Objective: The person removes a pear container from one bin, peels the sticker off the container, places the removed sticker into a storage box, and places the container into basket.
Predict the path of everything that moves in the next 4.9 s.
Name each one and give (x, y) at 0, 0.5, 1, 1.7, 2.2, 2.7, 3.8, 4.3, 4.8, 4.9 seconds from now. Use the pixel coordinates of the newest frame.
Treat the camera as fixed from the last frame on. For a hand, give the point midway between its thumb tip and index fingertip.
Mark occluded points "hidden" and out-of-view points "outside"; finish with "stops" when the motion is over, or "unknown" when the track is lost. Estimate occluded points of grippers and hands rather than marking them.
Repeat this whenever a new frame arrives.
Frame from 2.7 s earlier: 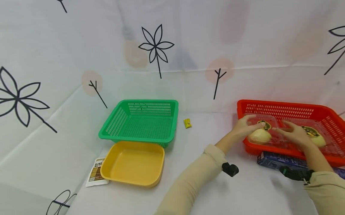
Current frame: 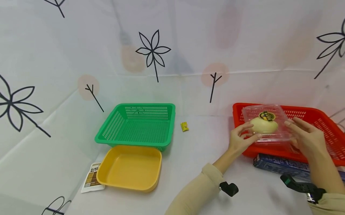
clear plastic container with pear: (266, 124) (258, 126) (248, 131) (228, 139) (212, 146) (204, 155) (203, 160) stops
round black and yellow sticker: (267, 116) (260, 118) (248, 122) (229, 131) (213, 138) (206, 148) (203, 152) stops
left hand: (263, 130) (252, 131) (239, 137) (219, 147) (204, 154) (197, 161) (196, 162) (196, 150) (208, 146) (209, 146)
right hand: (298, 120) (289, 124) (275, 130) (252, 141) (235, 150) (225, 160) (221, 154) stops

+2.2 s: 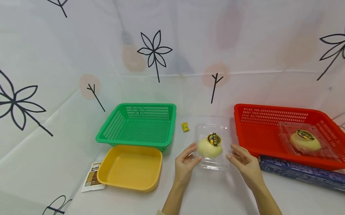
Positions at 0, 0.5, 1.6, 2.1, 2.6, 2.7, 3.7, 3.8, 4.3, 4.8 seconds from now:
clear plastic container with pear: (212, 146) (204, 155) (203, 160) stops
round black and yellow sticker: (214, 139) (206, 149) (204, 153) stops
left hand: (204, 154) (197, 161) (196, 163) (197, 150) (209, 146) (209, 147) (211, 149) stops
right hand: (235, 151) (226, 161) (222, 155) stops

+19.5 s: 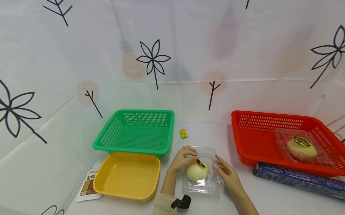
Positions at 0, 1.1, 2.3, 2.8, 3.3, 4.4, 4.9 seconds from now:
round black and yellow sticker: (200, 162) (198, 161) (197, 161) (197, 162) (196, 162) (188, 155) (194, 159)
left hand: (203, 159) (200, 159) (199, 158) (199, 158) (198, 158) (193, 154) (194, 158)

